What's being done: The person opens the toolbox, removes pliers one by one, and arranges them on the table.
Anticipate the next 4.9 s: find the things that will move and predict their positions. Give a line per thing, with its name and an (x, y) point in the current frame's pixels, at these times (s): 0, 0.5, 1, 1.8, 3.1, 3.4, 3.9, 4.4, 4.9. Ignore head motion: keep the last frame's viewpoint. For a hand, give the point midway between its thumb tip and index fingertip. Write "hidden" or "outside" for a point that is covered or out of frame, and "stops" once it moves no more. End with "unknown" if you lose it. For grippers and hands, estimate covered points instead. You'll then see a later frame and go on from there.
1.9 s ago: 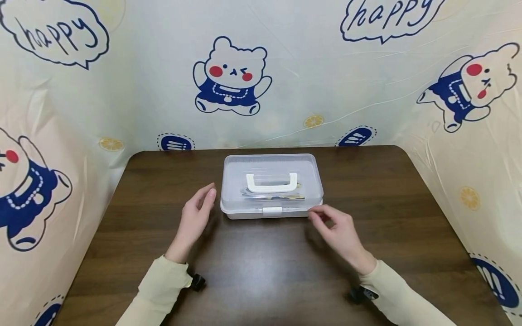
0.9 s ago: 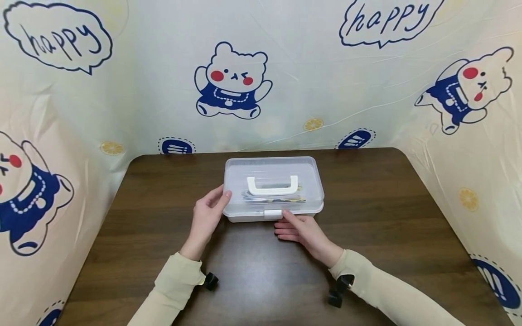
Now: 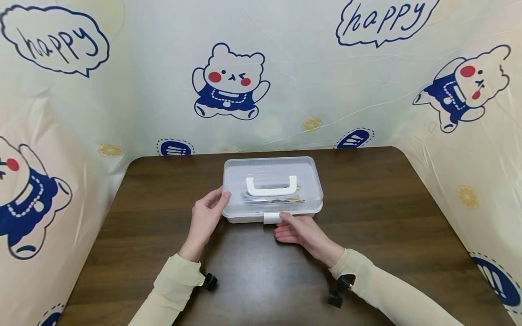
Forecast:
left hand: (219, 190) (219, 190) (218, 191) (219, 197) (218, 207) (216, 208) (212, 198) (211, 182) (211, 159)
right hand: (271, 221) (273, 231) (271, 230) (304, 227) (311, 204) (314, 205) (317, 195) (319, 179) (319, 158)

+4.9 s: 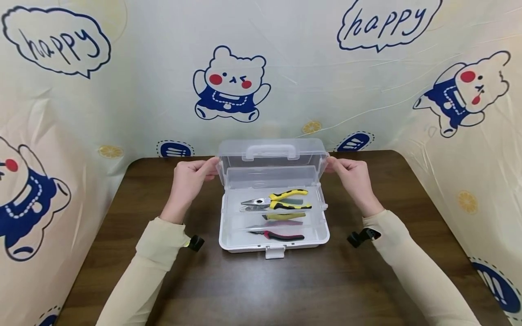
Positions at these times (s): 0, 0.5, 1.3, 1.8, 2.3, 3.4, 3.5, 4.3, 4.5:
yellow and black needle-nose pliers: (274, 201) (274, 201) (274, 201) (274, 201) (274, 201) (274, 201) (274, 201) (274, 161) (273, 161)
left hand: (212, 161) (216, 161) (219, 176) (220, 177) (220, 178) (217, 209) stops
right hand: (319, 161) (314, 158) (305, 166) (304, 170) (304, 172) (303, 155) (296, 154) (267, 162) (266, 163)

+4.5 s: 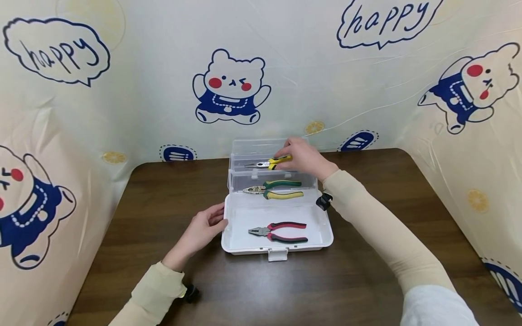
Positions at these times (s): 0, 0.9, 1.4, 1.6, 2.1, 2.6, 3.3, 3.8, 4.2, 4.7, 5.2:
yellow and black needle-nose pliers: (273, 164) (272, 162) (289, 155) (302, 154) (343, 163) (378, 181) (396, 190) (397, 190) (395, 189) (397, 190) (400, 192)
right hand: (268, 165) (266, 163) (283, 157) (297, 157) (338, 166) (372, 183) (392, 192) (392, 192) (389, 184) (356, 173) (332, 172)

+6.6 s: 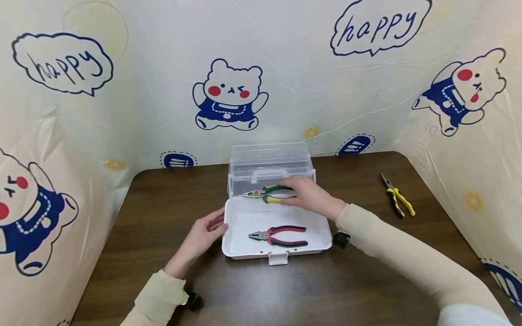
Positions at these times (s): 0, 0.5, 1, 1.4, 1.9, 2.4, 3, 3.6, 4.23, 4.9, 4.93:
green and yellow pliers: (271, 194) (272, 194) (282, 192) (303, 190) (338, 193) (360, 194) (368, 191) (371, 192) stops
right hand: (271, 195) (269, 195) (280, 194) (304, 192) (339, 196) (358, 199) (365, 195) (365, 200) (367, 199) (348, 198) (347, 198)

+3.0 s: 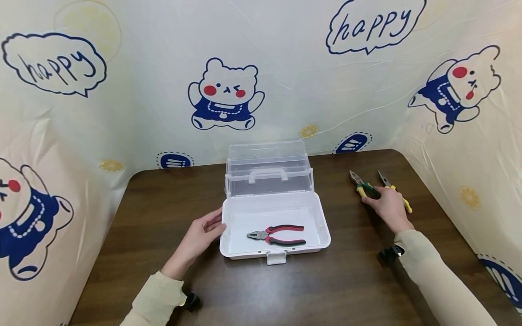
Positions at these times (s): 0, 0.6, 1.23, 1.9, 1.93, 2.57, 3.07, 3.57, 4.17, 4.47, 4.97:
right hand: (362, 193) (362, 199) (364, 197) (346, 196) (344, 197) (312, 212) (288, 233) (275, 237) (276, 237) stops

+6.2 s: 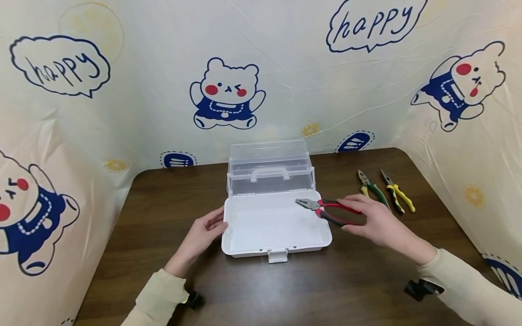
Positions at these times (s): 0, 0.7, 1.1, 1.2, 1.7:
red and black pliers: (328, 210) (348, 200) (343, 196) (342, 196) hidden
right hand: (333, 216) (349, 209) (342, 205) (342, 204) unknown

